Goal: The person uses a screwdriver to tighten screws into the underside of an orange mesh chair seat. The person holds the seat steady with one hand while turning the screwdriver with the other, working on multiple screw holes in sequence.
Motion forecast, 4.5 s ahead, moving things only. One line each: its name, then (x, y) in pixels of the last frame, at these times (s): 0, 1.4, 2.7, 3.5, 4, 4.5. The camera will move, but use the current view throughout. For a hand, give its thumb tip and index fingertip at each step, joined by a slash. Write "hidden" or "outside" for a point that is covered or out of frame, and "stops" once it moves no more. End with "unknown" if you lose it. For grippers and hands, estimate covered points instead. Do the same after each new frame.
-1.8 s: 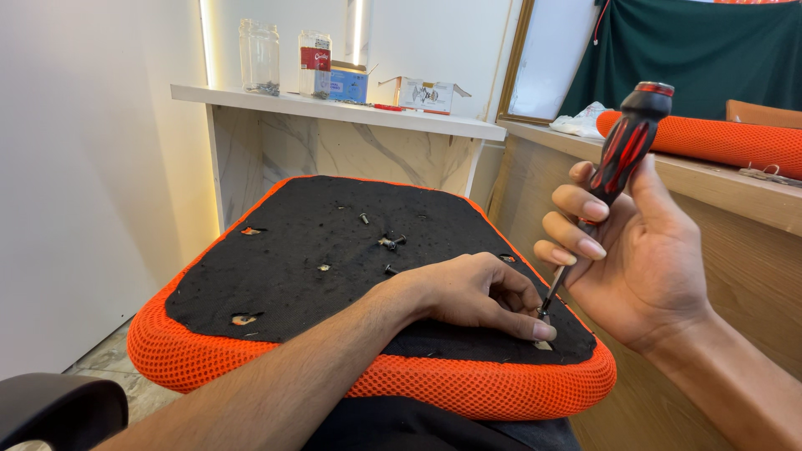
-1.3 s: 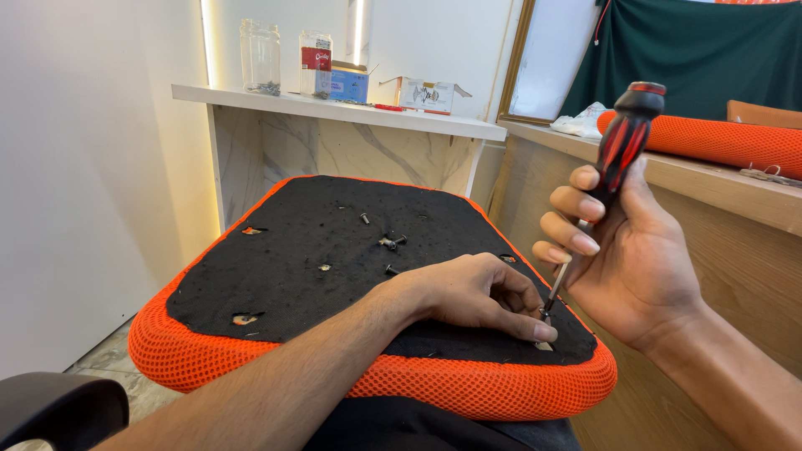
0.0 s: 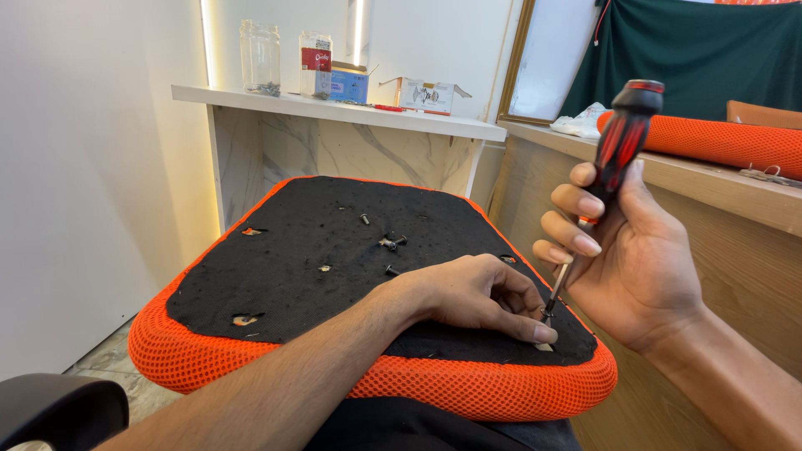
black and red screwdriver: (603, 187) (606, 187) (639, 252) (544, 265) (530, 275) (533, 276)
short black screw: (546, 319) (546, 320) (545, 299) (431, 267) (373, 250) (374, 254)
left hand: (545, 342)/(531, 335) (547, 345)/(529, 333) (532, 307)/(528, 301) (421, 230)/(427, 220) (373, 262)/(375, 245) (298, 247)/(252, 225)
right hand: (637, 148)/(586, 176) (640, 151)/(591, 174) (679, 229)/(642, 227) (548, 227)/(521, 248) (525, 239)/(503, 263) (525, 241)/(507, 270)

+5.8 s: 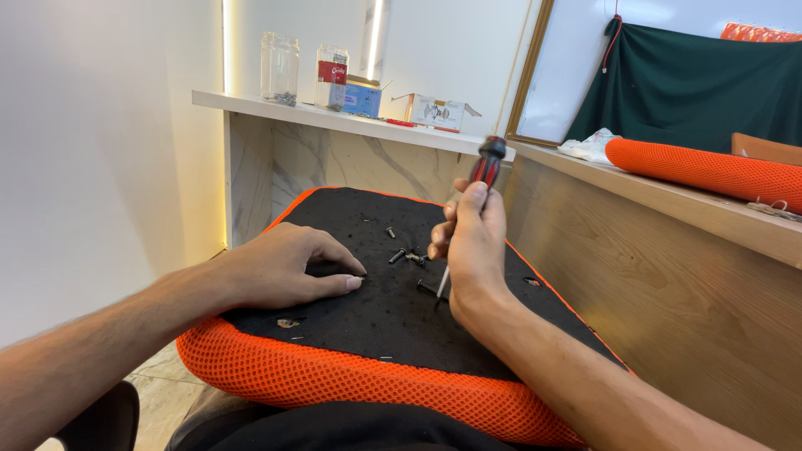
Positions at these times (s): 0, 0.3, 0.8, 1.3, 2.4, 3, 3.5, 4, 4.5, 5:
black and red screwdriver: (471, 207) (405, 184) (380, 184) (389, 187) (380, 192) (384, 195) stops
left hand: (356, 289)/(363, 273) (352, 284)/(355, 275) (356, 281)/(345, 269) (361, 282)/(346, 275) (360, 287)/(357, 277) (332, 276)/(360, 275) (330, 272)/(360, 265) (329, 274)/(359, 269) (333, 273)/(361, 272) (349, 284)/(354, 277)
right hand: (479, 184)/(456, 187) (411, 162)/(396, 158) (384, 162)/(361, 166) (394, 166)/(368, 167) (400, 162)/(376, 178) (416, 159)/(378, 181) (420, 163)/(375, 177) (417, 163)/(372, 174) (415, 160)/(384, 180) (423, 161)/(376, 177)

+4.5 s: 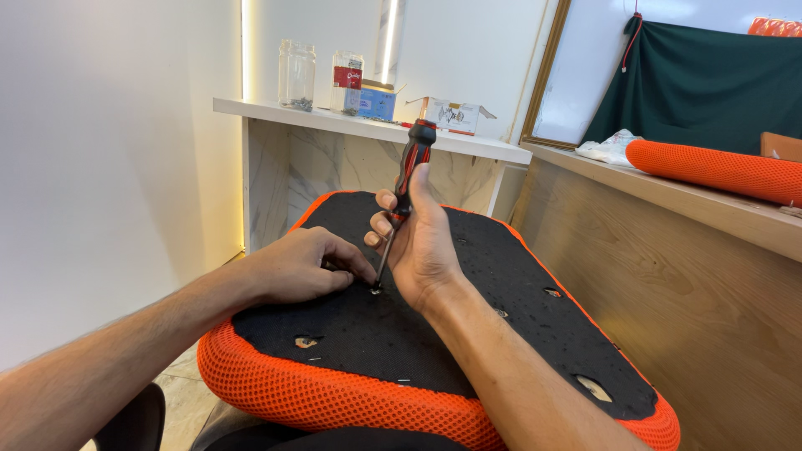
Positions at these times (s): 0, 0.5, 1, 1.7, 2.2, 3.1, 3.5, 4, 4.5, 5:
black and red screwdriver: (402, 202) (401, 205) (389, 198) (398, 199) (398, 200) (401, 205) (403, 206) (376, 201) (394, 202) (399, 203)
left hand: (346, 282)/(373, 280) (362, 293)/(367, 285) (367, 291)/(361, 286) (344, 286)/(362, 283) (345, 285)/(364, 283) (344, 291)/(362, 289) (346, 289)/(365, 288) (347, 289)/(365, 286) (358, 297)/(366, 290) (370, 285)/(372, 268)
right hand: (430, 166)/(398, 186) (438, 167)/(390, 184) (417, 162)/(386, 186) (434, 166)/(387, 179) (439, 168)/(392, 185) (438, 167)/(389, 187) (443, 171)/(399, 189) (401, 159)/(370, 181) (428, 163)/(381, 183) (430, 168)/(386, 182)

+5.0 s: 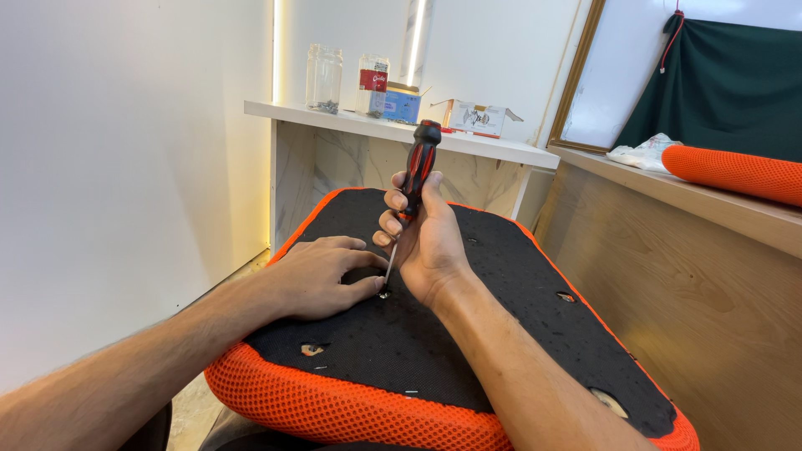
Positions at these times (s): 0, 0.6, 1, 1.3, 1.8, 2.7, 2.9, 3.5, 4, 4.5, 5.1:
black and red screwdriver: (410, 203) (413, 204) (413, 203) (415, 204) (416, 200) (422, 205) (421, 204) (423, 205) (425, 207) (419, 203) (415, 203)
right hand: (442, 167)/(397, 182) (448, 162)/(401, 183) (453, 164)/(408, 184) (459, 166)/(405, 180) (455, 163)/(410, 178) (467, 163)/(420, 179) (471, 167)/(419, 179) (463, 164)/(415, 175) (465, 166)/(433, 181) (456, 158)/(410, 181) (449, 165)/(404, 184)

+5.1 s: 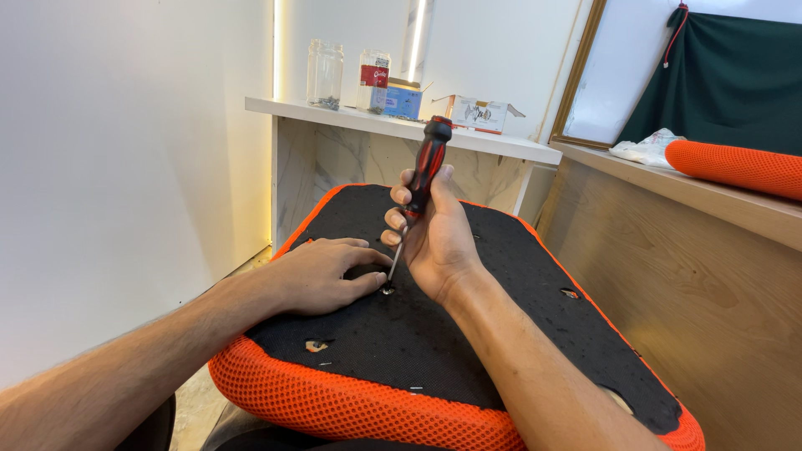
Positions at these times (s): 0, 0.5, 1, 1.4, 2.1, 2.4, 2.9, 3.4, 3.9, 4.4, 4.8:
right hand: (452, 161)/(406, 180) (458, 159)/(417, 185) (461, 161)/(412, 179) (470, 163)/(420, 184) (461, 161)/(423, 187) (458, 155)/(421, 180) (459, 155)/(410, 176) (455, 162)/(422, 187) (461, 164)/(411, 185) (461, 164)/(427, 184) (469, 166)/(419, 180)

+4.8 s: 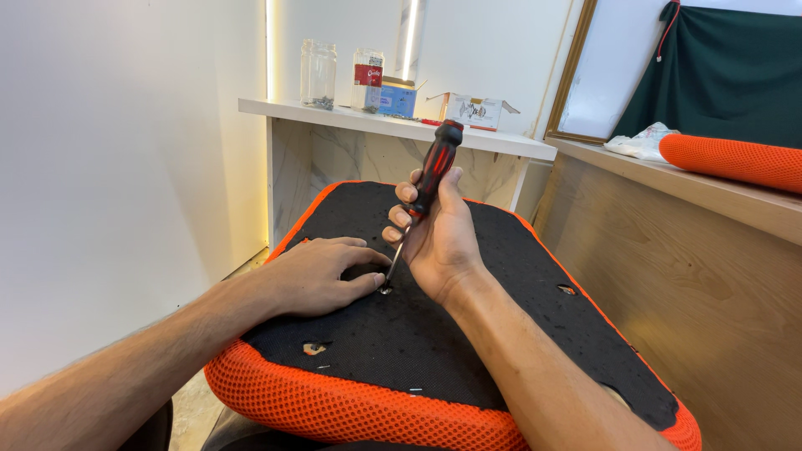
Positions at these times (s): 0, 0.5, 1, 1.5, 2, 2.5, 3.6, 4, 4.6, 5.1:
left hand: (378, 281)/(384, 266) (381, 281)/(386, 264) (379, 280)/(386, 265) (377, 280)/(382, 266) (374, 281)/(381, 270) (376, 282)/(382, 267) (378, 282)/(383, 268) (369, 289)/(375, 277) (364, 288)/(375, 282) (361, 288)/(375, 277)

